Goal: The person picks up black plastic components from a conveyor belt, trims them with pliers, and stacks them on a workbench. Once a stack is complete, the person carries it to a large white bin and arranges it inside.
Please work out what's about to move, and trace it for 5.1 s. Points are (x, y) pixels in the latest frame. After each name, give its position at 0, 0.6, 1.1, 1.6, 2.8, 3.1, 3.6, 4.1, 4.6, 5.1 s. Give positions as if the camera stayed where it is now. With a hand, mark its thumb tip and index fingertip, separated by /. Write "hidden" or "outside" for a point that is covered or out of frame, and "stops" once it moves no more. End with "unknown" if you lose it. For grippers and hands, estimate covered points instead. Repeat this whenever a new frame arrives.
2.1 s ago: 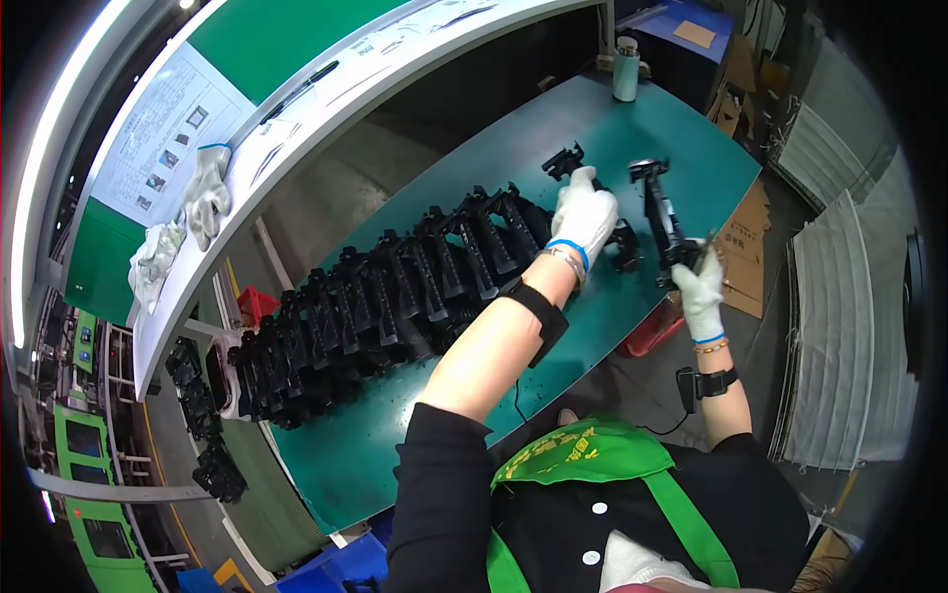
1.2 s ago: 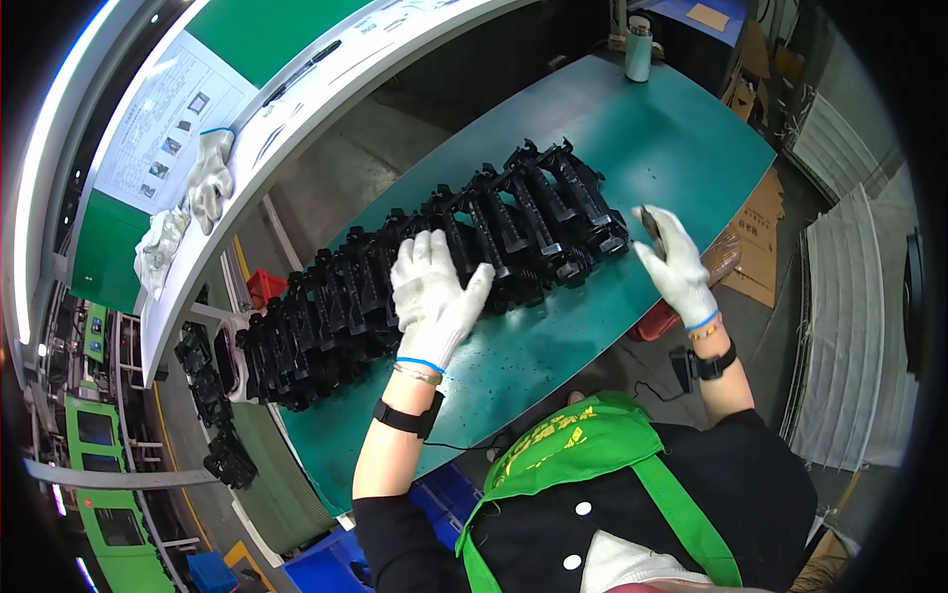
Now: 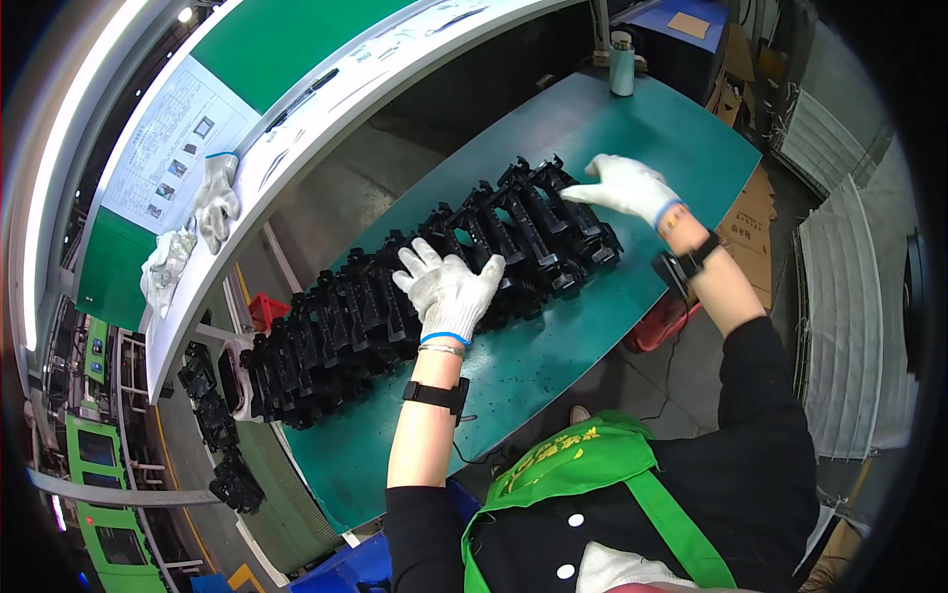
stack of black plastic components: (511, 245) (511, 245) (511, 245) (491, 257) (500, 242) (507, 240) (525, 262) (614, 374) (739, 575) hidden
left hand: (495, 263)/(450, 269) (495, 270)/(446, 264) (438, 272)/(389, 256) (425, 274)/(389, 268) (426, 265)/(432, 267) (423, 274)/(430, 276) (457, 290)/(451, 272) (514, 444)/(509, 407) (683, 541)/(693, 515) outside/(794, 584)
right hand: (570, 192)/(600, 180) (526, 214)/(550, 199) (529, 212)/(552, 201) (550, 195)/(576, 199) (539, 202)/(558, 212) (541, 207)/(547, 215) (655, 168)/(631, 170) (770, 275)/(751, 265) (776, 563)/(778, 548) unknown

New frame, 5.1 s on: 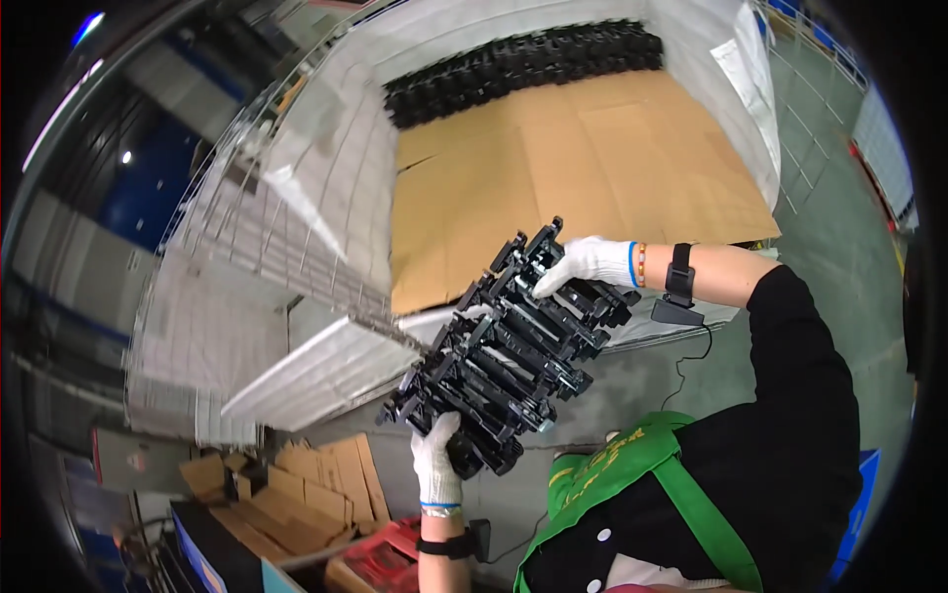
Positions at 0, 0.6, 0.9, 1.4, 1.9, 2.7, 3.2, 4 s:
stack of black plastic components: (511, 350) (463, 149) (444, 130) (440, 136) (440, 130) (430, 117) (434, 123) (444, 118)
left hand: (451, 412)/(441, 394) (414, 152)/(418, 155) (404, 126)/(406, 130) (398, 127)/(400, 134) (398, 119)/(381, 129) (447, 124)/(434, 100) (452, 125)/(437, 103) (480, 210)/(455, 180)
right hand: (538, 295)/(544, 292) (497, 120)/(504, 127) (472, 102)/(488, 109) (458, 97)/(476, 106) (455, 95)/(488, 102) unknown

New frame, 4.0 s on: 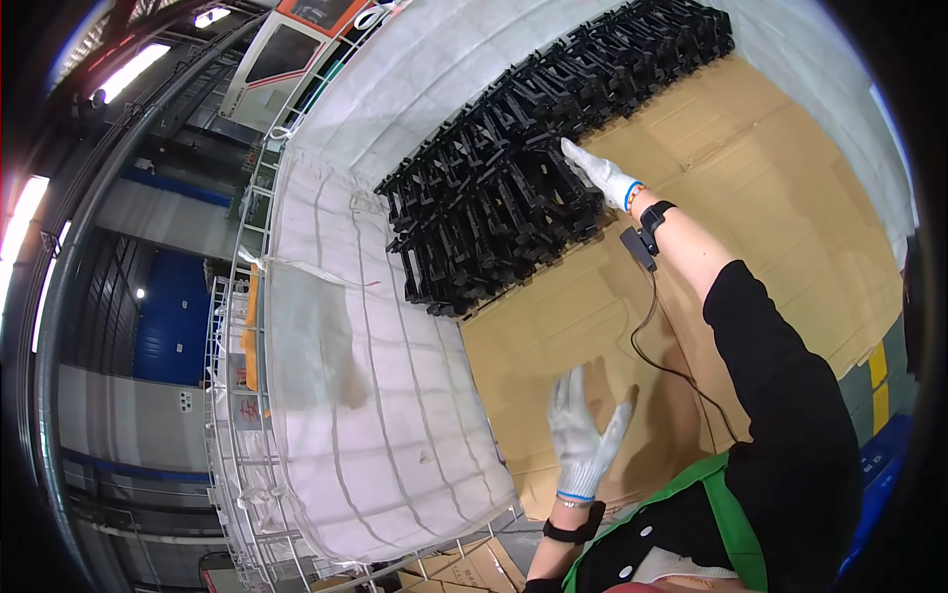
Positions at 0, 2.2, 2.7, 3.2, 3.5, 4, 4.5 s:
left hand: (622, 404)/(575, 368) (710, 546)/(694, 545) outside unknown
right hand: (560, 141)/(559, 146) (602, 211)/(590, 211) (461, 518)/(460, 525) outside unknown

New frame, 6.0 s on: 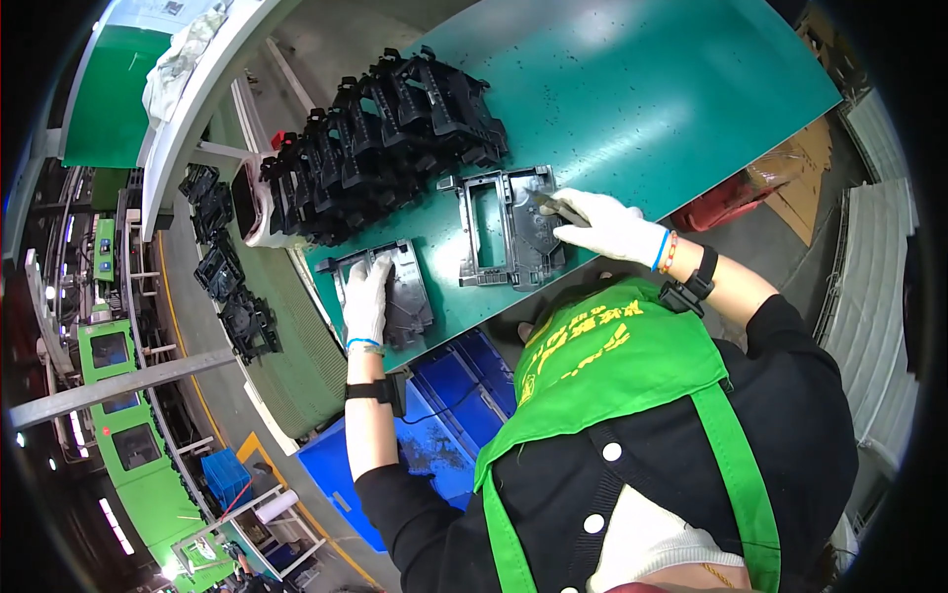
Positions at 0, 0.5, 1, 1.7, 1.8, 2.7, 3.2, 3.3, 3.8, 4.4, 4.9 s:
metal cutting pliers: (560, 209) (566, 208) (528, 182) (541, 158) (550, 170) (548, 217) (530, 295) (516, 302) (586, 270) (559, 215) (676, 143)
black plastic component: (507, 227) (510, 226) (483, 268) (469, 268) (463, 265) (443, 249) (511, 246) (514, 245) (545, 238) (529, 178) (625, 105)
black plastic component: (382, 296) (367, 293) (367, 293) (367, 293) (367, 293) (367, 293) (367, 293) (367, 293) (367, 293) (423, 279) (569, 183)
left hand: (379, 258)/(369, 256) (478, 242)/(458, 226) (440, 253)/(457, 214) (423, 273)/(427, 231) (426, 274)/(423, 236) (439, 287)/(434, 264) (496, 262)/(499, 254) (499, 253)/(505, 246) (365, 305)/(340, 285) (410, 306)/(399, 256) (557, 193)/(564, 148)
right hand: (557, 231)/(550, 206) (591, 215)/(567, 190) (574, 183)/(535, 161) (571, 169)/(543, 141) (576, 183)/(550, 151) (542, 231)/(532, 193) (563, 300)/(536, 266) (553, 298)/(520, 276) (609, 284)/(582, 263) (583, 229)/(560, 213) (657, 169)/(653, 136)

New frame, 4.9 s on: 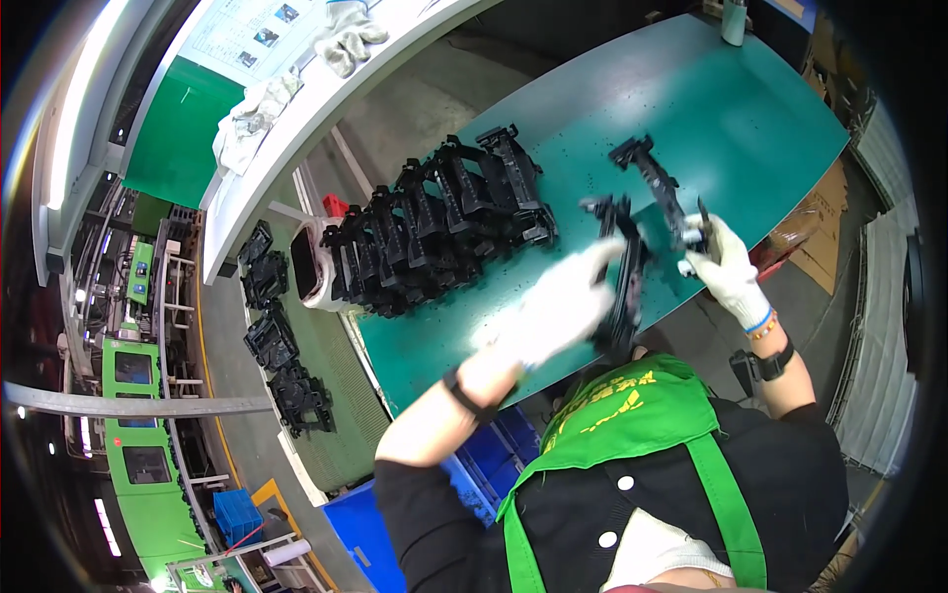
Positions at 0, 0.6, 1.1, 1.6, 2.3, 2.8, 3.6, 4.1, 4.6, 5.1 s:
metal cutting pliers: (705, 230) (710, 202) (634, 187) (595, 195) (636, 154) (696, 199) (478, 355) (609, 280) (727, 167) (546, 317)
black plastic component: (661, 196) (674, 177) (598, 168) (548, 174) stops
black plastic component: (616, 277) (571, 173) (525, 178) stops
black plastic component: (302, 402) (302, 402) (302, 402) (302, 402) (302, 402) (271, 435) (321, 452) (575, 340) (689, 203) (669, 214)
black plastic component: hidden hidden hidden hidden (293, 395) (293, 395) (386, 423) (460, 397) (501, 341) (499, 344)
left hand: (604, 285)/(610, 242) (571, 179)/(559, 143) (529, 161)/(521, 145) (424, 353)/(406, 336) (332, 435)/(328, 457) (325, 431)/(319, 430) (361, 471)/(374, 460) (465, 431)/(452, 403) (475, 366)/(459, 350) (472, 361)/(458, 353)
right hand: (689, 253)/(685, 222) (686, 227)/(686, 197) (619, 217)/(615, 184) (582, 216)/(580, 181) (619, 186)/(621, 148) (675, 226)/(682, 190) (493, 386)/(470, 345) (620, 312)/(605, 270) (724, 188)/(716, 159) (572, 318)/(557, 296)

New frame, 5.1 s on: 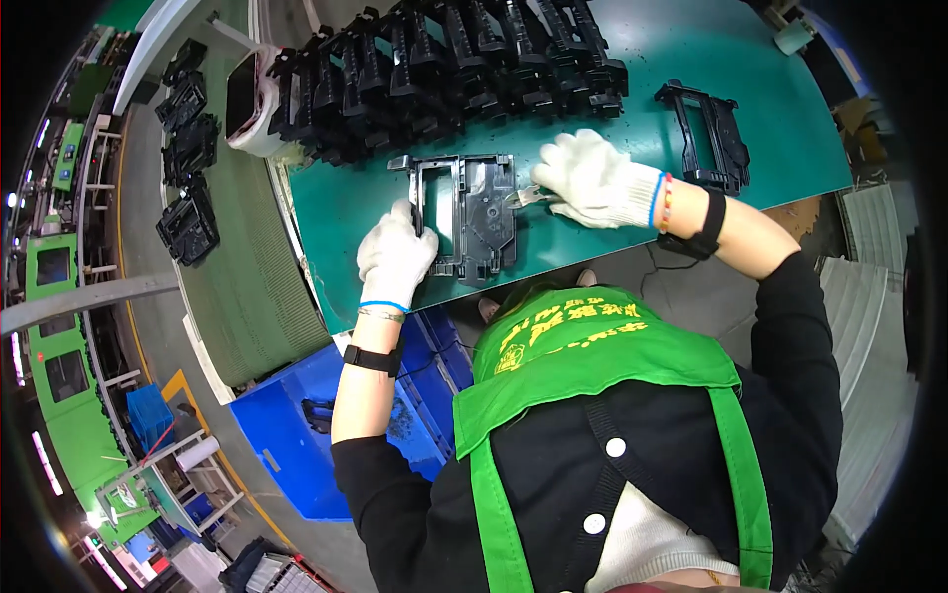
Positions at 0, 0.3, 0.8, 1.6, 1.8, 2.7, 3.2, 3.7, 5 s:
metal cutting pliers: (529, 196) (512, 199) (520, 148) (524, 157) (560, 197) (700, 168) (768, 166) (666, 95) (515, 183)
black plastic component: (705, 138) (705, 138) (705, 138) (705, 138) (705, 138) (713, 132) (749, 128) (641, 59) (634, 59)
black plastic component: (462, 216) (466, 212) (418, 231) (442, 204) (458, 219) (546, 213) (682, 91) (590, 45) (589, 47)
left hand: (424, 232)/(407, 220) (426, 228)/(409, 218) (409, 231)/(416, 197) (484, 228)/(447, 187) (514, 236)/(479, 186) (572, 254)/(546, 173) (701, 93)/(686, 55) (622, 48)/(606, 35) (512, 47)/(451, 31)
right hand: (559, 205)/(547, 177) (542, 201)/(528, 178) (531, 174)/(532, 147) (518, 191)/(526, 176) (539, 217)/(544, 218) (702, 200)/(698, 164) (739, 172)/(749, 143) (653, 112)/(653, 75) (537, 196)/(535, 161)

